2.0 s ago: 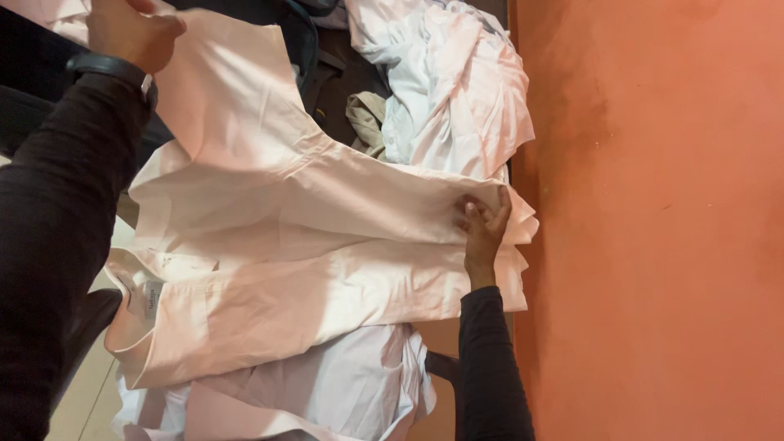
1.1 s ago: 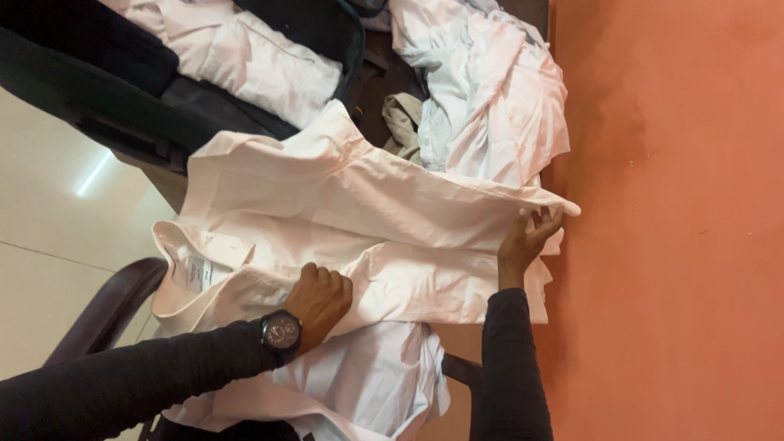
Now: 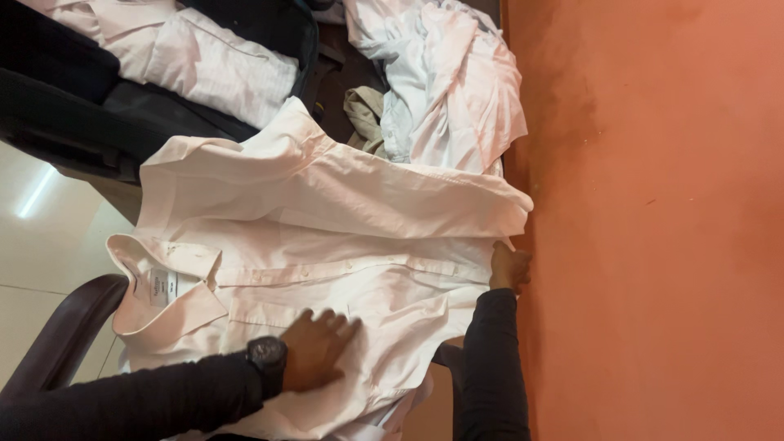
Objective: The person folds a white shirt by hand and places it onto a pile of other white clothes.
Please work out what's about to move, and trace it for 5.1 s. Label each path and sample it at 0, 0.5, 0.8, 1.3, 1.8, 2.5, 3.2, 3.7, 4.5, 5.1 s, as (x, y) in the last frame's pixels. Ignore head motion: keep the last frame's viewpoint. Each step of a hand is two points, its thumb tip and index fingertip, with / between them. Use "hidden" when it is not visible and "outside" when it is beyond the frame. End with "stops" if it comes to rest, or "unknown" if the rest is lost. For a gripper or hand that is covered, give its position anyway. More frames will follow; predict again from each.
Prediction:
white collared button-up shirt: (325, 267) (331, 271) (336, 272) (330, 266) (327, 268) (334, 250) (338, 249) (345, 258) (344, 253) (339, 258)
left hand: (335, 375)/(350, 321) (330, 371)/(332, 360) (337, 398)/(346, 385) (281, 259)/(286, 238) (254, 255)/(262, 234) (276, 268)/(272, 260) (288, 253)/(294, 241) (299, 246)/(304, 247) (311, 245)/(307, 248) (310, 251)/(308, 247)
right hand: (493, 244)/(518, 254) (490, 244)/(515, 250) (488, 240)/(505, 245) (471, 245)/(480, 253) (441, 215)/(486, 199) (282, 283)/(283, 264) (360, 237)/(368, 230) (301, 262)/(318, 252) (309, 255)/(319, 255) (312, 257)/(320, 260)

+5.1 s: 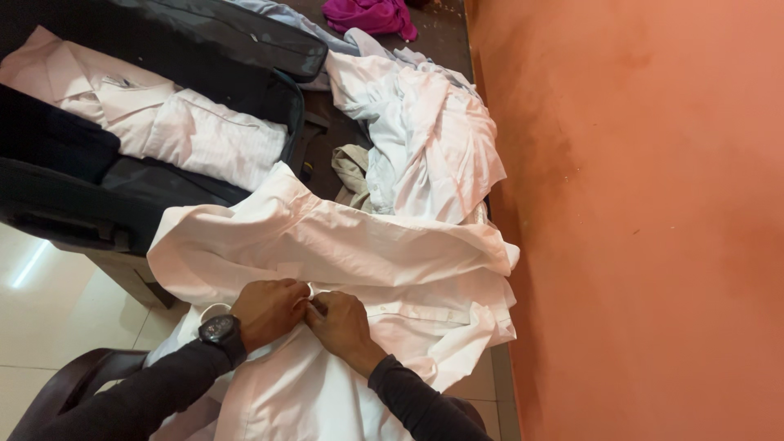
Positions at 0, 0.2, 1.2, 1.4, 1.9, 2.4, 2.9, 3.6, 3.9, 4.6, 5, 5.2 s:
left hand: (304, 305)/(302, 300) (298, 308)/(296, 304) (302, 301)/(296, 306) (304, 305)/(301, 301) (304, 309)/(301, 301) (310, 304)/(300, 306) (311, 307)/(301, 309) (310, 319)/(314, 313) (313, 319)/(317, 313) (315, 325)/(320, 315) (314, 328)/(315, 320) (315, 329)/(313, 320)
right hand: (306, 310)/(315, 312) (302, 312)/(313, 313) (306, 312)/(309, 305) (306, 310)/(311, 303) (309, 308)/(309, 308) (316, 306)/(313, 309) (316, 307)/(310, 310) (320, 314)/(316, 309) (319, 316)/(315, 316) stops

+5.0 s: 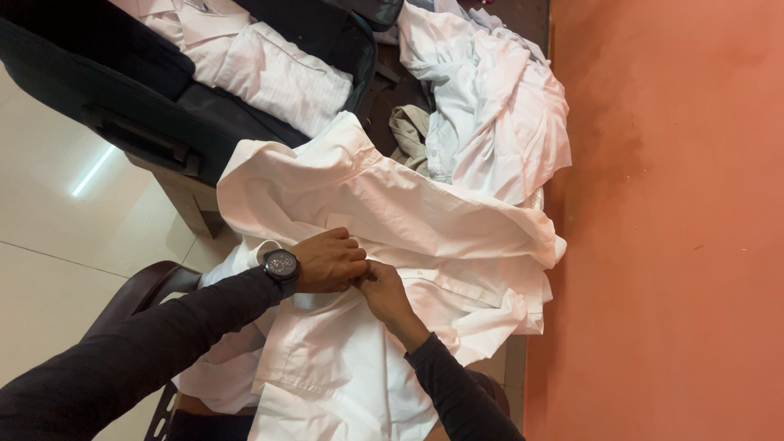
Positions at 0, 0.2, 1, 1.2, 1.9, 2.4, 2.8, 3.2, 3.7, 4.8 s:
left hand: (351, 283)/(353, 275) (352, 284)/(351, 275) (353, 278)/(352, 273) (354, 276)/(352, 272) (345, 271)/(342, 262) (347, 265)/(345, 253) (343, 265)/(345, 257) (343, 268)/(342, 261) (344, 272)/(340, 261) (347, 244)/(341, 244)
right hand: (354, 278)/(351, 280) (354, 276)/(349, 275) (353, 274)/(350, 271) (354, 272)/(352, 266) (353, 269)/(354, 260) stops

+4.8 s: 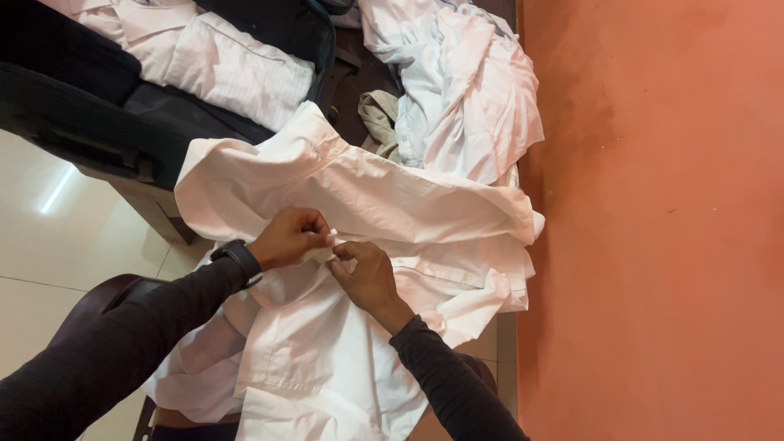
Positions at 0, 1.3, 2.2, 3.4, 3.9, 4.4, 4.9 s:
left hand: (330, 241)/(324, 242) (327, 253)/(339, 240) (332, 242)/(327, 247) (333, 242)/(329, 237) stops
right hand: (331, 265)/(336, 254) (343, 257)/(339, 247) (335, 248)/(340, 241) (342, 243)/(340, 241) (341, 241)/(340, 240) (341, 243)/(340, 244) (349, 243)/(345, 244)

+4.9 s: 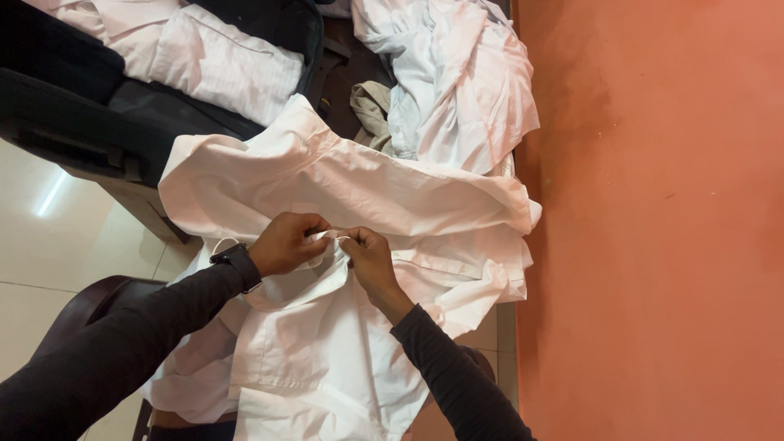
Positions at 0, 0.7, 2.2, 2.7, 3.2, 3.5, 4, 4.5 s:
left hand: (327, 240)/(326, 236) (323, 257)/(317, 249) (331, 249)/(330, 239) (329, 255)/(323, 247) (327, 246)/(326, 240) (329, 247)/(329, 237) (329, 249)/(326, 244) (303, 205)/(305, 204)
right hand: (343, 240)/(339, 242) (335, 244)/(331, 246) (339, 241)/(333, 243) (337, 246)/(332, 247) (339, 239)/(335, 242) (339, 240)/(335, 243) (339, 245)/(337, 250) (324, 271)/(329, 275)

